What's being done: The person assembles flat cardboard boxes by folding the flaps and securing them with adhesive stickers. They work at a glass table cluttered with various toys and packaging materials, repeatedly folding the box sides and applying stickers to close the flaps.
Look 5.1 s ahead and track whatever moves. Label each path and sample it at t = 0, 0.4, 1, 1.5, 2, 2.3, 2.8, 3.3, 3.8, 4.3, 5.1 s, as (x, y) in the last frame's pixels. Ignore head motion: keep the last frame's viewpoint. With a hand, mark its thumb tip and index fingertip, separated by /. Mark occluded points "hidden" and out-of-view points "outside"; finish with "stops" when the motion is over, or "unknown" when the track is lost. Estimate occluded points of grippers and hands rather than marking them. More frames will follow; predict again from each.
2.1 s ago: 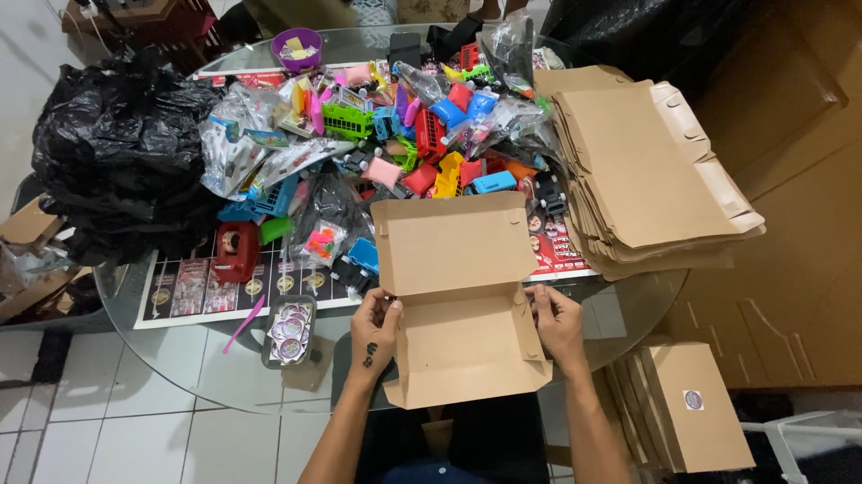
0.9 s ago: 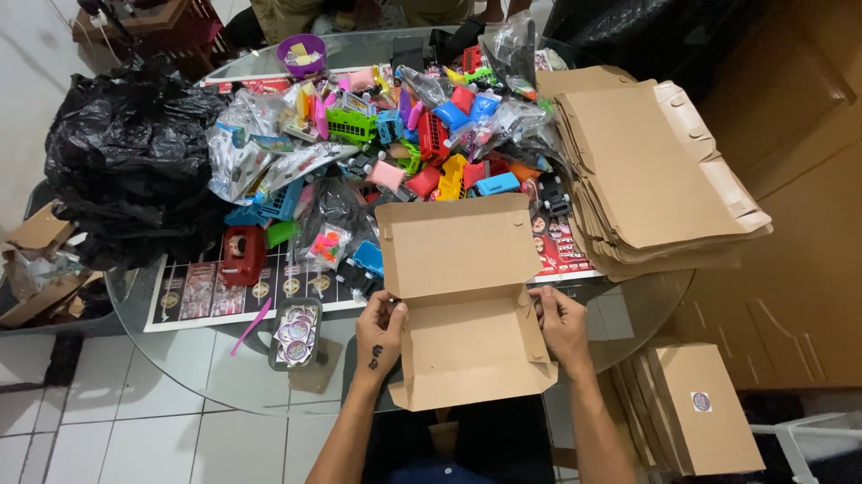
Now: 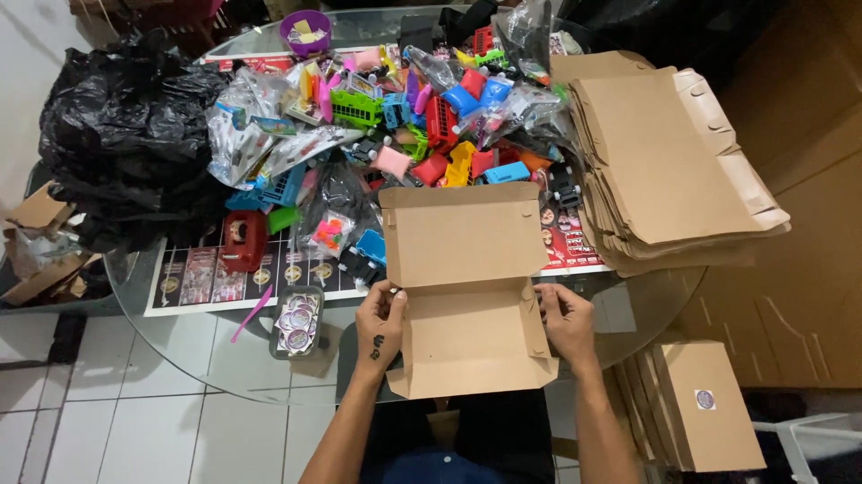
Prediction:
left hand: (398, 294)/(404, 289) (389, 255)/(384, 247) (425, 144)/(375, 59) (437, 299)/(452, 284) (367, 314)/(378, 318) (369, 318)/(382, 319) (373, 318)/(386, 319) (379, 308)/(386, 303) (389, 305)/(391, 303) (402, 314)/(398, 316) (407, 303)/(394, 324)
right hand: (547, 285)/(533, 290) (550, 280)/(533, 288) (548, 284)/(530, 291) (551, 281)/(533, 288) (549, 285)/(531, 291) (549, 286)/(531, 289) (547, 288)/(532, 287) (546, 284)/(531, 290) (543, 276)/(532, 287) (539, 275)/(532, 290) (522, 285)/(528, 301)

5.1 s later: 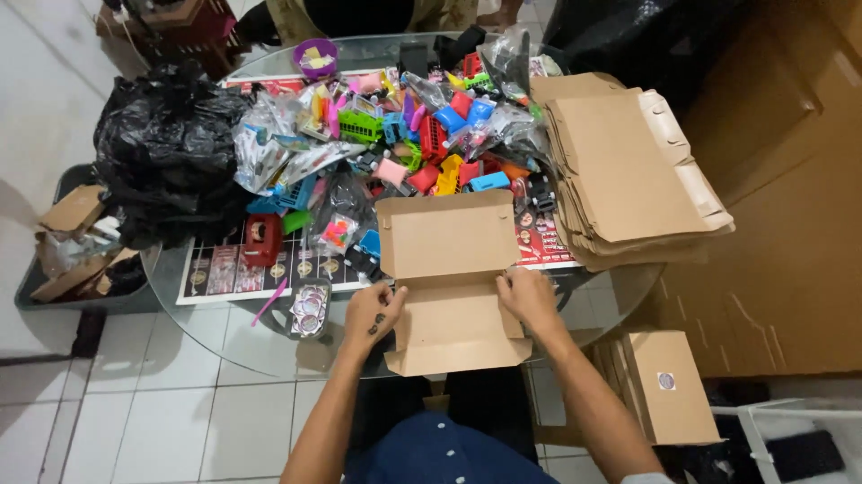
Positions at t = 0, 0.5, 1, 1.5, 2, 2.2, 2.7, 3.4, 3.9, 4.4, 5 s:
left hand: (403, 292)/(392, 310) (404, 293)/(387, 309) (389, 287)/(375, 308) (482, 357)/(471, 338) (513, 353)/(507, 337) (505, 342)/(496, 348) (511, 326)/(489, 332) (509, 320)/(489, 326) (503, 323)/(496, 330) (505, 324)/(495, 330) (507, 315)/(496, 328)
right hand: (502, 278)/(507, 292) (497, 276)/(502, 289) (513, 293)/(515, 288) (513, 325)/(509, 328) (517, 318)/(517, 335) (519, 319)/(514, 331) (508, 321)/(515, 336) (506, 318)/(504, 330) (505, 319)/(502, 327) (507, 320)/(503, 328) (505, 317)/(515, 335)

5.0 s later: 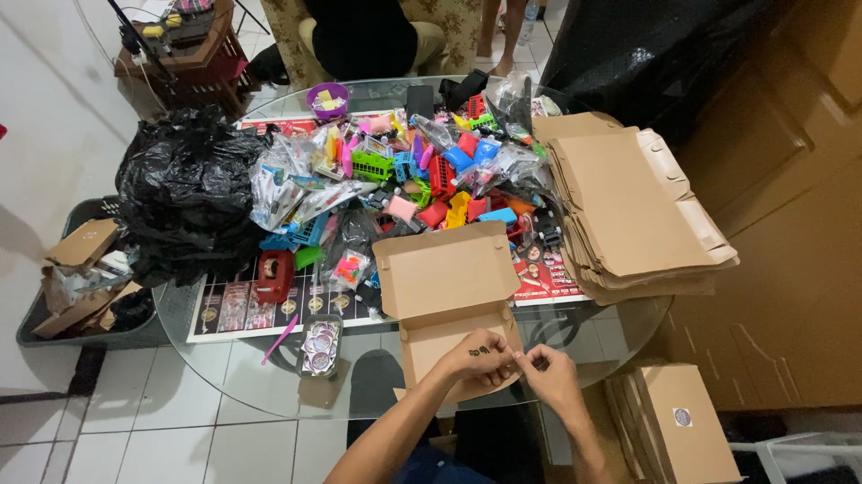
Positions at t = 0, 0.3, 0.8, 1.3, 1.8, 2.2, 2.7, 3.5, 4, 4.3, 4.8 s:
brown cardboard box with hinged lid: (451, 312) (452, 313) (453, 311) (462, 304) (466, 306) (468, 296) (466, 305) stops
left hand: (518, 352)/(508, 365) (511, 348)/(507, 361) (414, 358)/(388, 368) (418, 355)/(406, 368) (415, 361)/(412, 374) (415, 355)/(409, 370) (415, 362)/(412, 381) (424, 365)/(414, 383) (426, 363)/(422, 380) stops
right hand: (516, 354)/(527, 372) (520, 353)/(530, 377) (516, 353)/(535, 377) (521, 337)/(538, 367) (401, 392)/(426, 377) (434, 369)/(443, 378) (428, 357)/(432, 373) (430, 359)/(435, 378) (428, 357)/(434, 376) (428, 357)/(430, 375) (427, 365)/(429, 379)

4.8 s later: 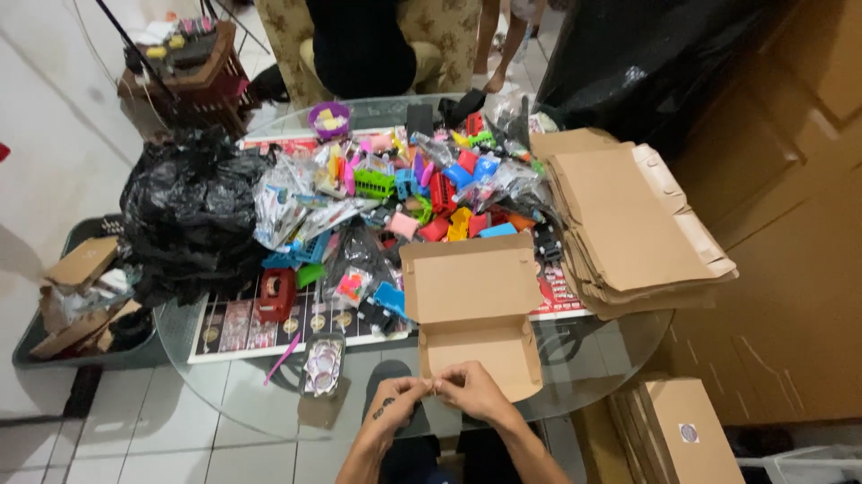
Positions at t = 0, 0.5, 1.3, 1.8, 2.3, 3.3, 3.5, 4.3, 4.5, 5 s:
brown cardboard box with hinged lid: (473, 319) (472, 316) (471, 320) (473, 318) (473, 323) (499, 334) (505, 345) (513, 342) (516, 348) (519, 350)
left hand: (431, 379)/(428, 396) (426, 380)/(430, 390) (431, 382)/(430, 391) (410, 372)/(429, 380) (428, 350)/(430, 348) (438, 315)/(445, 304) (444, 319)/(460, 304) (447, 329)/(451, 322) (456, 331)/(457, 330) (463, 336)/(462, 339)
right hand: (432, 380)/(435, 396) (422, 382)/(437, 398) (426, 384)/(438, 397) (427, 382)/(440, 390) (437, 398)/(447, 408) (449, 353)/(467, 377) (467, 316)/(484, 347) (471, 323)/(476, 332) (466, 330)/(472, 340) (464, 340)/(468, 341)

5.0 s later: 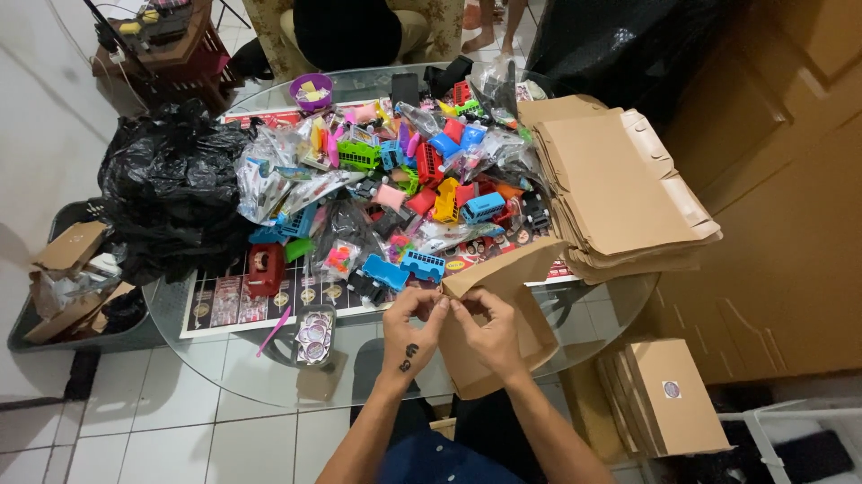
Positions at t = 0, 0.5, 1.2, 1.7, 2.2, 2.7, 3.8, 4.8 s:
left hand: (447, 298)/(445, 302) (446, 297)/(446, 301) (443, 300)/(446, 295) (443, 300)/(446, 297) (448, 304)/(445, 303) (439, 298)/(442, 297) (433, 286)/(439, 271) (439, 293)/(428, 258)
right hand: (448, 302)/(452, 304) (449, 300)/(450, 301) (455, 304)/(451, 305) (458, 306)/(451, 304) (450, 311)/(452, 311) (442, 307)/(441, 304) (442, 290)/(437, 301) (425, 298)/(434, 314)

